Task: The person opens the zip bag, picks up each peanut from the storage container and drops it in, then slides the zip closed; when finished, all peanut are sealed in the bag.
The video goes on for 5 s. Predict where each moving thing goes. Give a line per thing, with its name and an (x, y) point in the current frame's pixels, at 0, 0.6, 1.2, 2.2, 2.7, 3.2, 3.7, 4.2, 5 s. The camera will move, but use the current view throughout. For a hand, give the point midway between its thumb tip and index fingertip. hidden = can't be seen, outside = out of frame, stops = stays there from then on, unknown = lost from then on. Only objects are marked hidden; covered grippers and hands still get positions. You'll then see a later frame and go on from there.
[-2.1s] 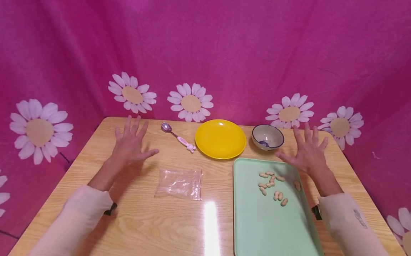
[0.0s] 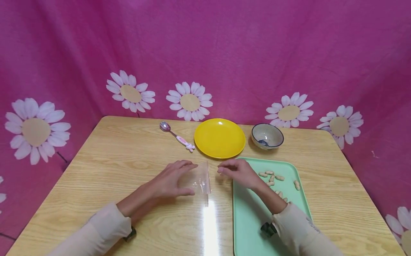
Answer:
clear plastic zip bag: (191, 181) (195, 182) (195, 182) (200, 184) (200, 185) (200, 185) (203, 188) (206, 184) (205, 184)
left hand: (199, 177) (202, 178) (204, 171) (213, 173) (210, 172) (211, 171) (211, 178) (214, 182) (216, 175)
right hand: (220, 167) (214, 173) (212, 174) (214, 173) (216, 173) (216, 172) (216, 176) stops

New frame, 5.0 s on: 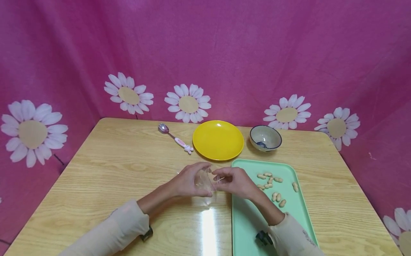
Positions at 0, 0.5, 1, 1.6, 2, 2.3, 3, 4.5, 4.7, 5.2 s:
peanut in shell: (261, 176) (261, 176) (261, 176) (260, 175) (250, 171) (238, 168) (213, 173) hidden hidden hidden
right hand: (214, 178) (240, 167) (260, 168) (258, 171) (249, 169) (238, 167) (218, 174) (267, 171) (267, 171) (263, 166)

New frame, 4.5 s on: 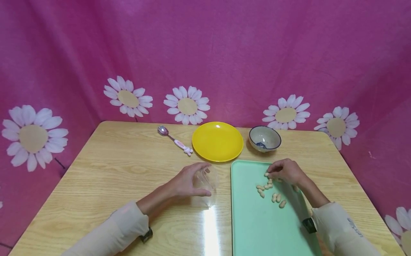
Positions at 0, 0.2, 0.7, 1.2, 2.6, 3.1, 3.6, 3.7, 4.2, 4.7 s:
peanut in shell: (266, 175) (266, 175) (262, 169) (241, 166) hidden hidden hidden hidden hidden hidden
peanut in shell: (278, 180) (278, 180) (278, 180) (278, 180) (278, 180) (278, 180) (278, 180) (278, 180) (271, 170) (242, 164)
right hand: (267, 172) (267, 171) (263, 167) (244, 163) (247, 169) (269, 170) (277, 177) (277, 177) (271, 168) (244, 163)

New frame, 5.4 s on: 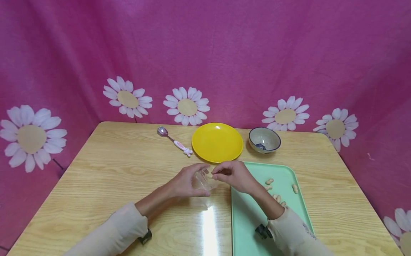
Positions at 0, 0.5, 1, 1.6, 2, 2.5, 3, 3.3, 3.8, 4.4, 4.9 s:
peanut in shell: (269, 181) (269, 181) (269, 181) (269, 181) (267, 180) (251, 172) (226, 169) (212, 173) hidden hidden hidden
right hand: (215, 173) (230, 171) (255, 169) (268, 176) (268, 177) (253, 170) (228, 168) (217, 172) (228, 173) (252, 175) (265, 182)

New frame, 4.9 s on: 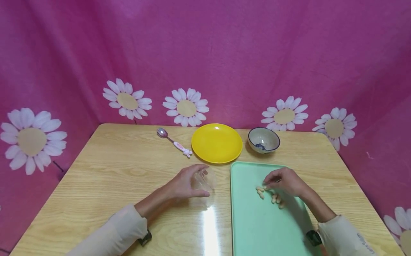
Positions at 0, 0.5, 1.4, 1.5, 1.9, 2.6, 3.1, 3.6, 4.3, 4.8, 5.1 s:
peanut in shell: (266, 188) (265, 184) (222, 174) (217, 175) (209, 179) hidden hidden hidden hidden hidden hidden
peanut in shell: (259, 188) (259, 188) (259, 188) (259, 188) (259, 188) (259, 188) (259, 188) (259, 188) (248, 176) (222, 174) (213, 176)
right hand: (265, 182) (265, 181) (225, 172) (222, 173) (215, 175) (242, 172) (257, 179) (260, 185) (249, 175) (226, 171) (217, 173)

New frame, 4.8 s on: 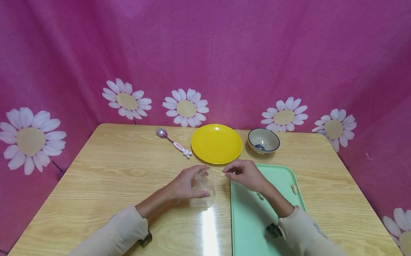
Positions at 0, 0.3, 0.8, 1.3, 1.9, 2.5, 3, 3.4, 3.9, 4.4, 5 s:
peanut in shell: (222, 174) (212, 177) hidden hidden hidden hidden hidden hidden hidden hidden hidden
peanut in shell: (260, 196) (260, 196) (260, 196) (260, 196) (260, 196) (258, 191) (244, 177) (228, 174) (210, 176) hidden hidden
right hand: (226, 172) (216, 174) (225, 173) (244, 175) (257, 188) (257, 187) (244, 175) (230, 171) (215, 173) (232, 172) (266, 177)

